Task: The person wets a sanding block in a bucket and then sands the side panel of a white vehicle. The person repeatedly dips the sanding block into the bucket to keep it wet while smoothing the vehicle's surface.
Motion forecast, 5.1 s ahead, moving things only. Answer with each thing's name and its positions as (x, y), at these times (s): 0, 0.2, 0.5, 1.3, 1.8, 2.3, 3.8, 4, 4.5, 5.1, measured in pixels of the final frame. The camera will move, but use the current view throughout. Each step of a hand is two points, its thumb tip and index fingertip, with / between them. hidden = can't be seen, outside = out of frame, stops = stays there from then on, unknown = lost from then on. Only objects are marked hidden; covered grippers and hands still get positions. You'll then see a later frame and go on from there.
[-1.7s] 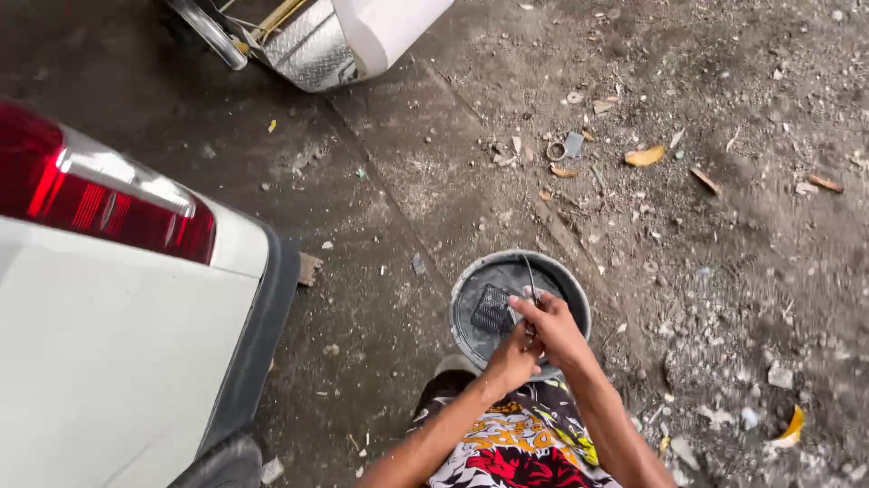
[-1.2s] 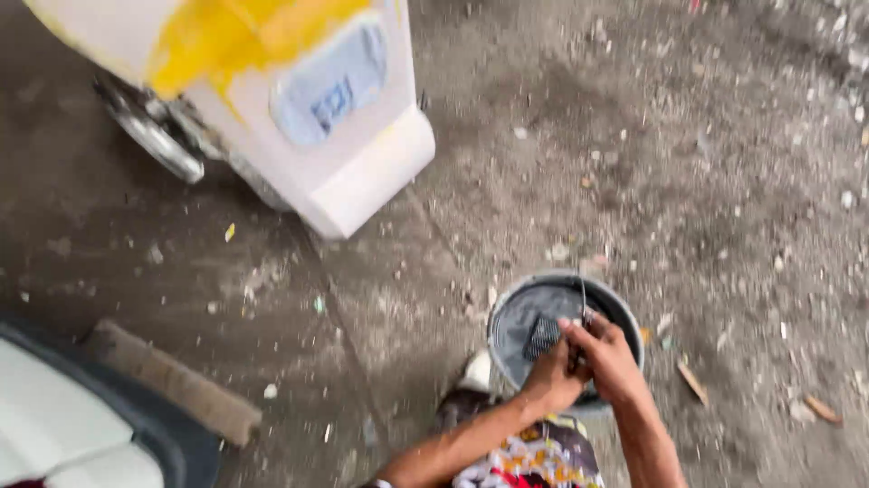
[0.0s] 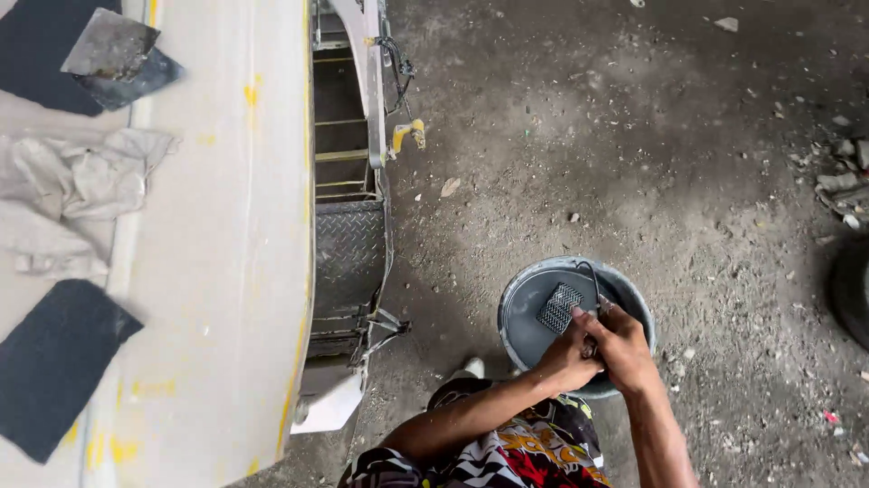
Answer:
gray plastic bucket: (576, 325) (580, 235) (559, 148) (468, 158) (462, 167) stops
black sanding block with sandpaper: (559, 308) (559, 308) (559, 308) (559, 308) (559, 308) (559, 308) (456, 164) (452, 160) (455, 158) (461, 176)
left hand: (603, 363)/(584, 314) (617, 244)/(605, 215) (590, 141)/(580, 136) (477, 150)/(472, 157) (467, 164)/(464, 171) (472, 189)/(465, 201) (464, 174)/(456, 181) (463, 165)/(446, 175) (464, 164)/(448, 168) (457, 193)/(453, 194)
right hand: (580, 313)/(580, 308) (590, 209)/(589, 211) (557, 117)/(563, 124) (471, 149)/(467, 146) (460, 145)/(460, 141) (475, 171)/(469, 158) (456, 170)/(452, 160) (453, 162)/(449, 161) (454, 158)/(450, 161) (462, 170)/(455, 161)

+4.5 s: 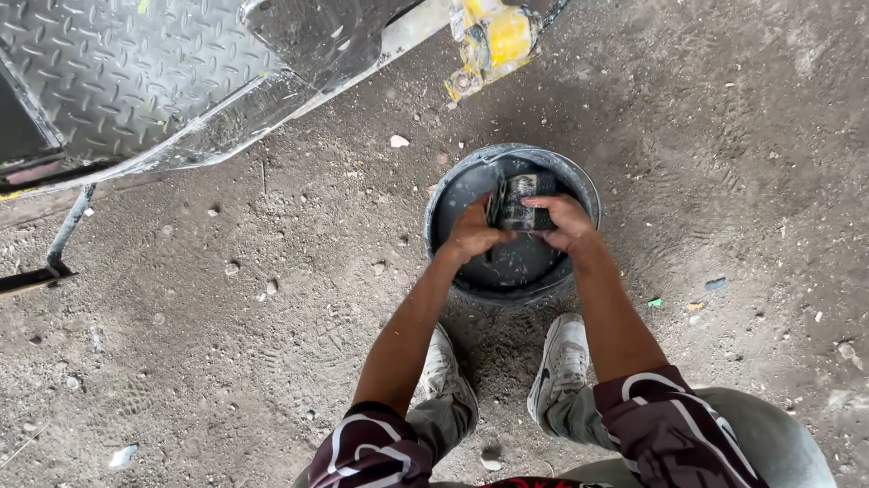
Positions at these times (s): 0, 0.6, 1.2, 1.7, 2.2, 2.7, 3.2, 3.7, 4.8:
black sanding block with sandpaper: (525, 202) (508, 228) (496, 224) (528, 251) (505, 259) (642, 269) hidden hidden hidden
left hand: (515, 236)/(496, 193) (470, 227)/(466, 219) (473, 206)/(480, 181) (490, 211)/(498, 204) (486, 232)/(490, 237) (494, 227)/(485, 214) (669, 200)/(662, 229) unknown
right hand: (524, 200)/(519, 191) (508, 231)/(525, 201) (507, 186)/(507, 171) (502, 222)/(504, 184) (494, 258)/(502, 225) (505, 243)/(510, 230) unknown

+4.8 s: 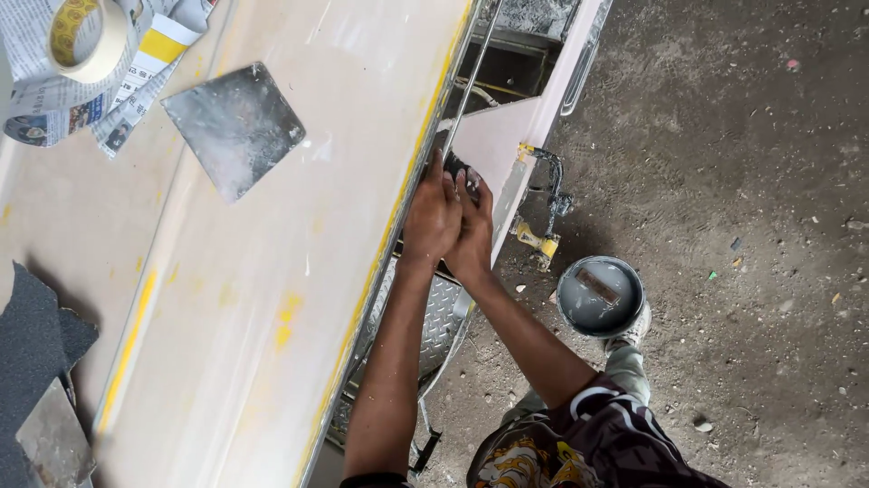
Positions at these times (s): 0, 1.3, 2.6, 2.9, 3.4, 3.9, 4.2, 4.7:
black sanding block with sandpaper: (459, 174) (465, 158) (462, 149) (465, 149) (482, 129) (466, 150) (461, 169) (473, 139)
left hand: (451, 178)/(433, 148) (444, 170)/(444, 136) (441, 168)/(440, 137) (446, 169)/(441, 137) (442, 162)/(441, 136) (442, 166)/(441, 135) (442, 161)/(439, 134) (442, 158)/(442, 133)
right hand: (446, 194)/(466, 157) (458, 175)/(476, 142) (461, 160)/(480, 133) (461, 160)/(481, 133) (470, 144)/(491, 116) (452, 178)/(471, 133) (441, 200)/(461, 155) (464, 158)/(485, 127)

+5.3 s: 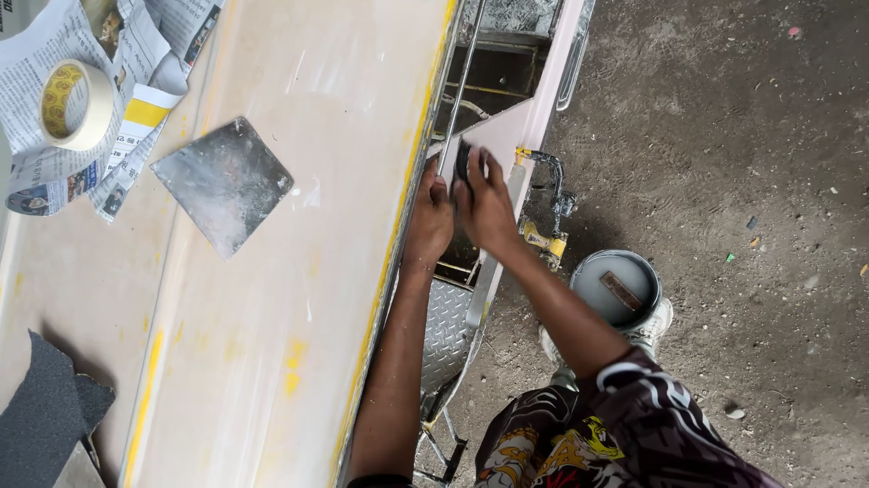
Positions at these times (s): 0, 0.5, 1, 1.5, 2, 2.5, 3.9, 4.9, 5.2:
black sanding block with sandpaper: (466, 165) (465, 166) (454, 197) (481, 146) (461, 174) (472, 165) (461, 167) (456, 188) (454, 174)
right hand: (461, 182)/(478, 150) (458, 177)/(474, 147) (444, 233)/(453, 186) (472, 160)/(489, 131) (444, 212)/(469, 164) (464, 185)/(484, 153) (466, 181)/(480, 160) (454, 205)/(468, 168) (451, 185)/(466, 150)

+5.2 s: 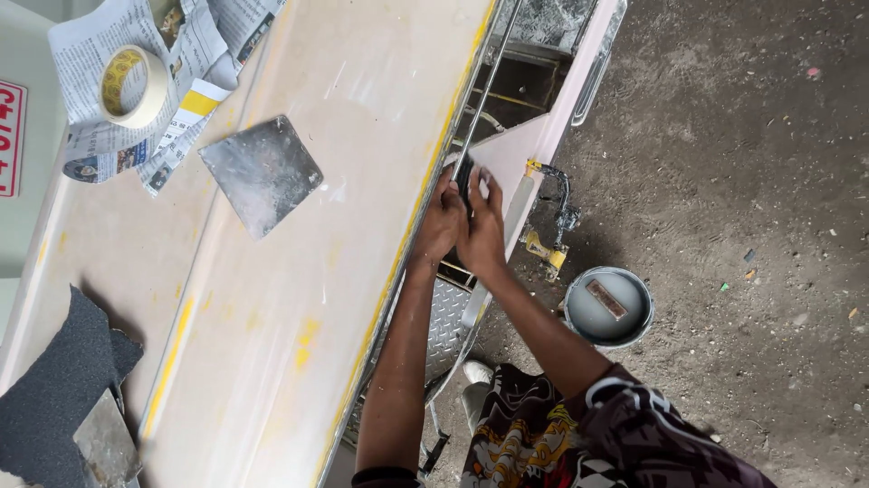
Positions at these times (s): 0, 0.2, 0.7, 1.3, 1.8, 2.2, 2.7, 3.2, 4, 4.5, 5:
black sanding block with sandpaper: (467, 183) (476, 170) (467, 193) (475, 159) (468, 179) (471, 179) (488, 161) (494, 166) (475, 180) (476, 171) (475, 168)
right hand: (463, 193)/(480, 161) (469, 187)/(484, 153) (459, 213)/(473, 178) (468, 173)/(483, 150) (461, 199)/(480, 168) (470, 191)/(485, 166) (480, 179)/(495, 149) (494, 157)/(491, 155) (468, 194)/(483, 170) (470, 191)/(484, 158) (465, 185)/(480, 152)

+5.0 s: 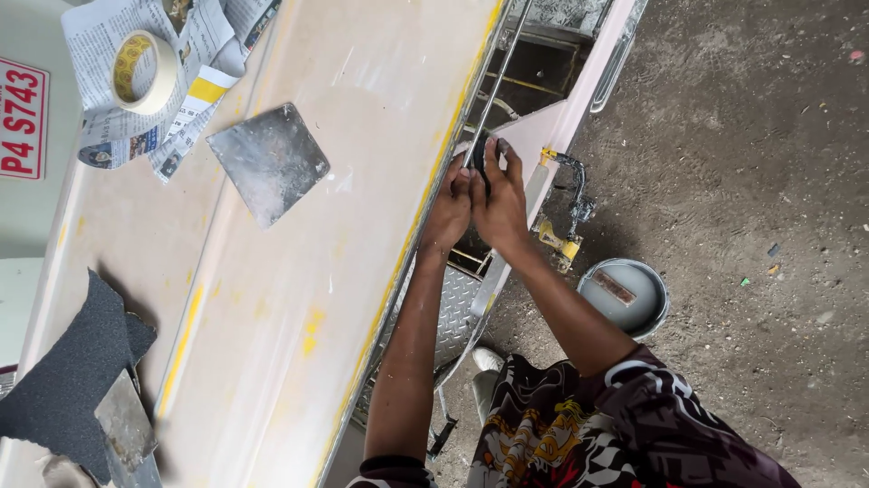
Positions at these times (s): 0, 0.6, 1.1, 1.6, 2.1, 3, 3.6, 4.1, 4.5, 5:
black sanding block with sandpaper: (486, 157) (481, 161) (500, 153) (522, 152) (523, 238) (525, 270) (532, 280) (532, 286) (529, 278) (502, 262)
left hand: (464, 172)/(463, 154) (462, 171)/(461, 155) (462, 169)/(458, 156) (463, 170)/(461, 151) (534, 281)/(516, 224) (526, 285)/(516, 251) (499, 272)/(512, 262) (520, 284)/(517, 255) (537, 297)/(512, 256) (503, 273)/(486, 247)
right hand: (476, 175)/(492, 140) (475, 178)/(491, 145) (496, 153)/(516, 133) (516, 151)/(521, 130) (544, 218)/(531, 207) (536, 281)/(535, 252) (543, 281)/(537, 254) (532, 302)/(539, 272) (547, 281)/(547, 267) (507, 255)/(506, 249)

